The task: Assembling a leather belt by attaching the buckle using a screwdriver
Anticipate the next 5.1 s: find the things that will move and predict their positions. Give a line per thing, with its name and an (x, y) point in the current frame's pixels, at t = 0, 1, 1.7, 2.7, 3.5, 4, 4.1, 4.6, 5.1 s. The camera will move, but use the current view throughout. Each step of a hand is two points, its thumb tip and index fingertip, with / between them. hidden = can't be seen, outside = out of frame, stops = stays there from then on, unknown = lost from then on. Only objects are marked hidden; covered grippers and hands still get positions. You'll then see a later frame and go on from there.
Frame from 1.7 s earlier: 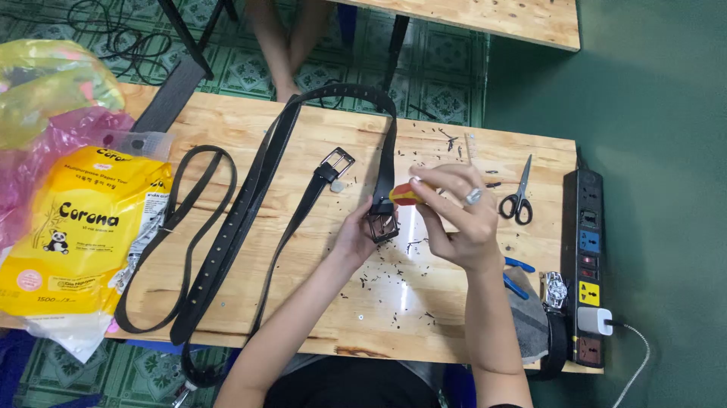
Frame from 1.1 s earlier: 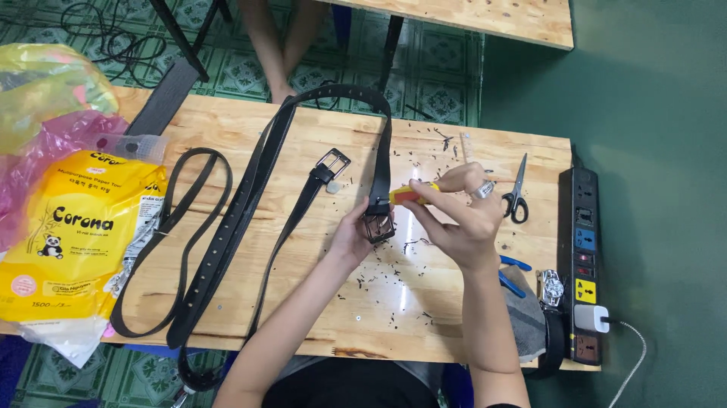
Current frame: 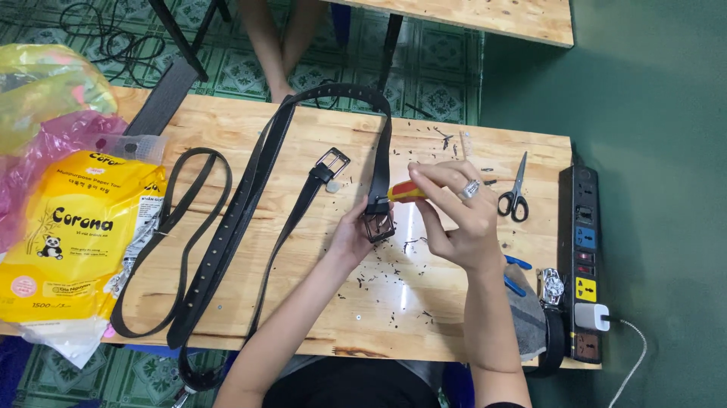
yellow and red screwdriver: (404, 193) (406, 192) (400, 191) (395, 193) (418, 178) (462, 204) (462, 207) (457, 216) (452, 218)
right hand: (414, 190)/(407, 177) (408, 192)/(410, 181) (418, 188)/(409, 169) (405, 193)/(406, 177) (432, 171)/(443, 148) (456, 168)/(464, 155) (454, 172)/(459, 159) (444, 185)/(442, 179) (442, 186)/(448, 176)

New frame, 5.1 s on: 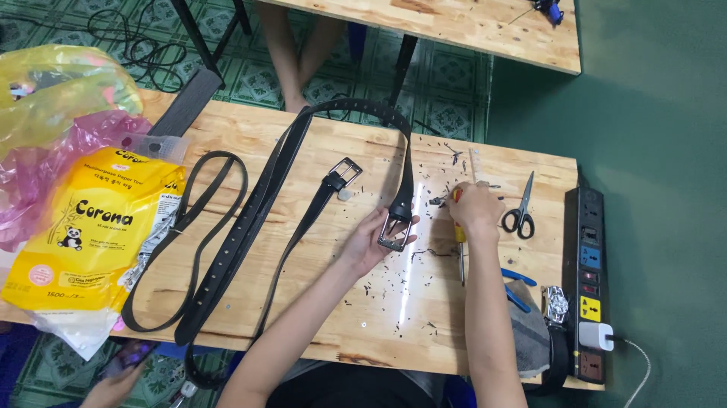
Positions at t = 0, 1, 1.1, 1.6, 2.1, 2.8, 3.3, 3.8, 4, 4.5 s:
left hand: (389, 210)/(397, 206) (385, 212)/(388, 204) (394, 213)/(395, 206) (403, 228)/(400, 210) (404, 237)/(400, 207) (406, 245)/(402, 210) (403, 244)/(400, 212) (400, 225)/(393, 197) (397, 220)/(393, 202) (393, 216)/(391, 203)
right hand: (451, 200)/(457, 192) (406, 224)/(412, 207) (411, 221)/(415, 206) (418, 219)/(424, 205) (416, 222)/(421, 207) (418, 221)/(423, 206) (417, 221)/(422, 206) (413, 224)/(418, 207) (410, 225)/(418, 208) (407, 229)/(413, 211)

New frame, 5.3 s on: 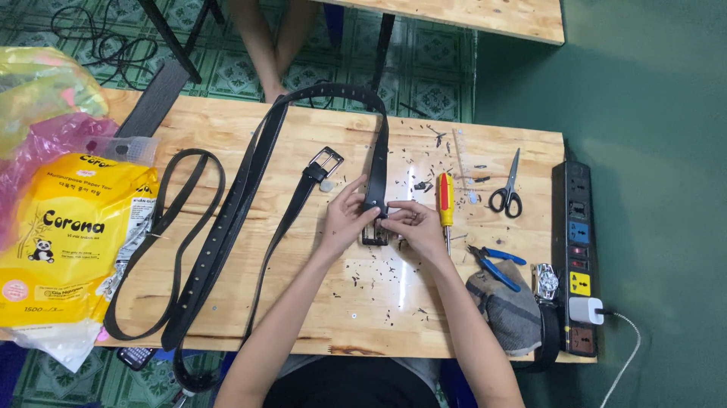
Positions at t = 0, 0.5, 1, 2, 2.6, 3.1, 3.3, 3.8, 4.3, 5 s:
black perforated leather belt with buckle: (328, 90) (323, 90) (322, 90) (320, 94) (309, 86) (302, 89) (300, 88) (305, 91) stops
left hand: (380, 212)/(365, 177) (371, 203)/(358, 178) (373, 210)/(369, 192) (375, 207)/(368, 193) (361, 196)/(356, 194) (368, 199)/(364, 193) (368, 198)/(364, 192) (367, 198)/(366, 194) (374, 206)/(366, 181) (371, 208)/(359, 174)
right hand: (382, 227)/(390, 202) (375, 236)/(378, 202) (376, 228)/(372, 225) (372, 229)/(369, 233) (372, 237)/(368, 236) (374, 240)/(371, 240) (372, 232)/(367, 232) (370, 232)/(370, 235) (377, 223)/(375, 220) (374, 241)/(376, 210)

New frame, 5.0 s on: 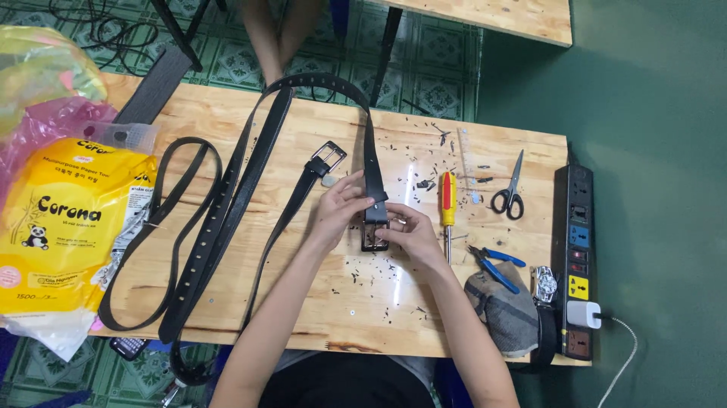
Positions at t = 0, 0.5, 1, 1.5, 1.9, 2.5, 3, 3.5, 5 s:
right hand: (377, 237)/(380, 207) (376, 237)/(394, 189) (377, 236)/(397, 186) (377, 236)/(394, 189) (379, 232)/(391, 194) stops

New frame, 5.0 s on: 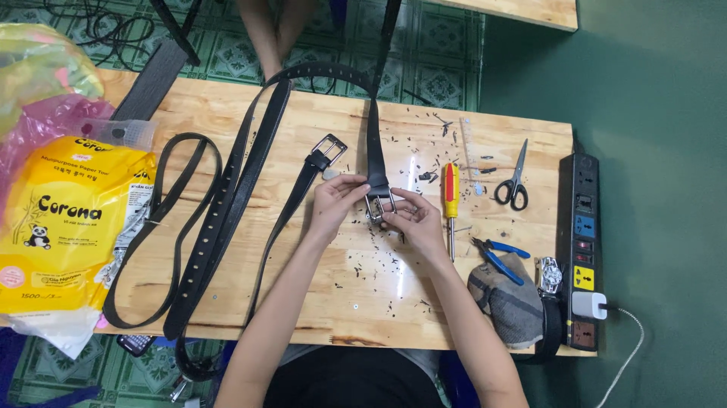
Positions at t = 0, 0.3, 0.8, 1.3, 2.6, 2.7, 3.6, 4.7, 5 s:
left hand: (373, 188)/(366, 177) (369, 187)/(368, 176) (373, 195)/(374, 177) (365, 199)/(377, 175) (383, 198)/(372, 173) (381, 200)/(378, 177) (379, 191)/(379, 184) (381, 204)/(378, 181) (379, 208)/(376, 182)

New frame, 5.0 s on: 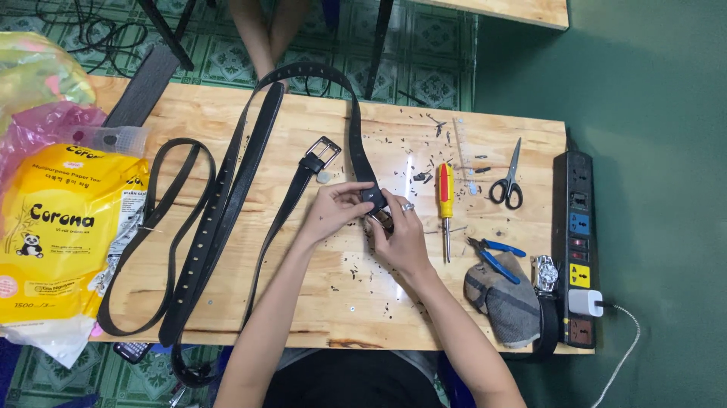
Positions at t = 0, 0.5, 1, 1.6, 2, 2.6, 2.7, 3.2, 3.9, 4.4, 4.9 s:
left hand: (374, 209)/(370, 183) (375, 202)/(370, 181) (374, 197)/(366, 177) (376, 204)/(364, 165) (375, 200)/(363, 170) (369, 203)/(358, 171) (367, 197)/(359, 168) (371, 205)/(362, 170) (391, 221)/(372, 165) (390, 218)/(361, 179) (411, 250)/(402, 202)
right hand: (371, 221)/(383, 193) (368, 220)/(390, 180) (367, 221)/(387, 184) (363, 224)/(386, 184) (364, 222)/(386, 184) (366, 220)/(387, 181) (367, 222)/(388, 182) (371, 221)/(384, 182) (403, 207)/(395, 196) (414, 210)/(391, 187) (455, 197)/(423, 187)

